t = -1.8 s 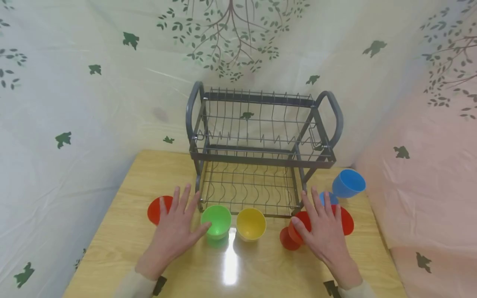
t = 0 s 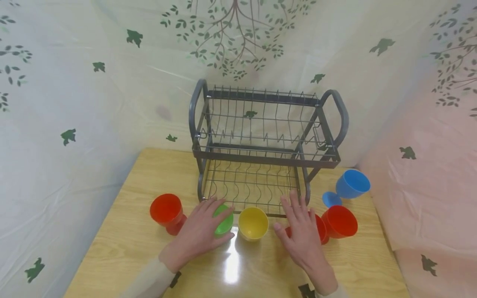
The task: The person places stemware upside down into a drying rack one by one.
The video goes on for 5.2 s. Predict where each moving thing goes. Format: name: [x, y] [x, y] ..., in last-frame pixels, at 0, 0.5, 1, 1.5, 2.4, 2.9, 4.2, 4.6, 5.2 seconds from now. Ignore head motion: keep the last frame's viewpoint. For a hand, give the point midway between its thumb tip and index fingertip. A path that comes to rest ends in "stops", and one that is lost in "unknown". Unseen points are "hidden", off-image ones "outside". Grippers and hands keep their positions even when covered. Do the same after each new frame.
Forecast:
green plastic wine glass: [224, 223] [220, 225] [206, 223] [199, 213] [222, 198] [234, 199] [257, 201] [259, 201] [274, 201]
left hand: [235, 221] [229, 220] [213, 217] [197, 207] [197, 199] [206, 198] [228, 195] [231, 196] [217, 191]
right hand: [278, 209] [274, 213] [274, 213] [276, 211] [281, 207] [278, 206] [267, 202] [269, 201] [283, 201]

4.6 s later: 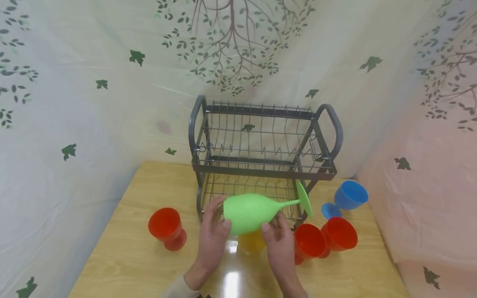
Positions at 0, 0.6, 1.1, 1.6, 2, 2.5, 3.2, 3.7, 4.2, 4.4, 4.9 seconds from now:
green plastic wine glass: [257, 212] [272, 211] [283, 208] [290, 207] [299, 204] [320, 195] [355, 151] [332, 120] [315, 119] [309, 122] [305, 125]
left hand: [230, 208] [216, 202] [199, 186] [202, 175] stops
right hand: [267, 212] [281, 212] [294, 208] [298, 206] [308, 205] [330, 196] [363, 154] [340, 119] [321, 115] [317, 115] [311, 120]

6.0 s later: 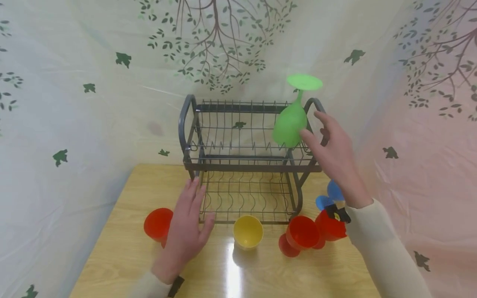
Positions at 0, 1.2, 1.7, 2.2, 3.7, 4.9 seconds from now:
yellow plastic wine glass: [248, 233] [248, 233] [248, 233] [253, 232] [241, 229] [229, 218]
left hand: [210, 199] [256, 230] [263, 235] [264, 240] [238, 222] [205, 211]
right hand: [309, 120] [317, 185] [308, 202] [304, 209] [296, 205] [294, 198]

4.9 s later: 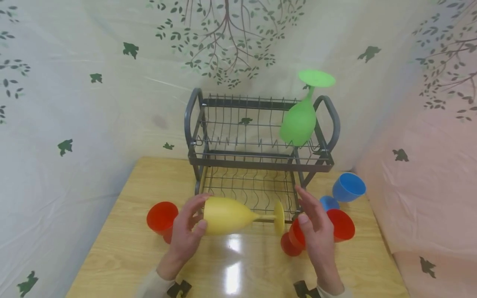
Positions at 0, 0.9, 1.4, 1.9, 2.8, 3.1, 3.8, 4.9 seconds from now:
yellow plastic wine glass: [235, 216] [228, 205] [233, 201] [237, 201] [244, 203] [251, 202] [265, 197] [279, 178]
left hand: [209, 207] [198, 199] [202, 197] [207, 199] [213, 202] [218, 201] [200, 187] [200, 170]
right hand: [300, 198] [283, 200] [274, 201] [261, 203] [254, 203] [261, 201] [274, 196] [290, 176]

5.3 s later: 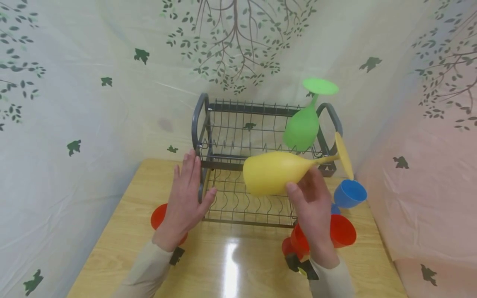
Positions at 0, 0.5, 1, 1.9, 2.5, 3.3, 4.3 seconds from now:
yellow plastic wine glass: [283, 171] [286, 153] [290, 139] [290, 119] [284, 112] [271, 120] [265, 123]
right hand: [294, 170] [298, 152] [300, 138] [297, 117] [291, 108] [276, 114] [270, 114]

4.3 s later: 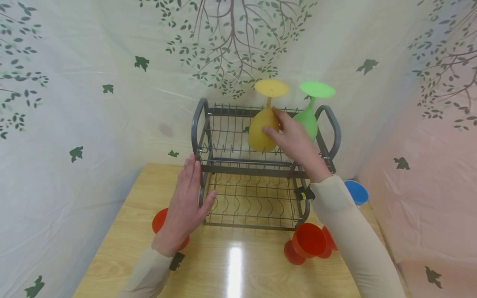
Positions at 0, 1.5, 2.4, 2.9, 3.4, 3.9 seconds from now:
red plastic wine glass: [160, 222] [160, 222] [160, 222] [160, 222] [160, 222] [175, 227]
left hand: [206, 176] [195, 190] [184, 200] [183, 206] [183, 212] [186, 221]
right hand: [268, 117] [303, 141] [304, 174] [295, 190] [278, 207] [270, 215]

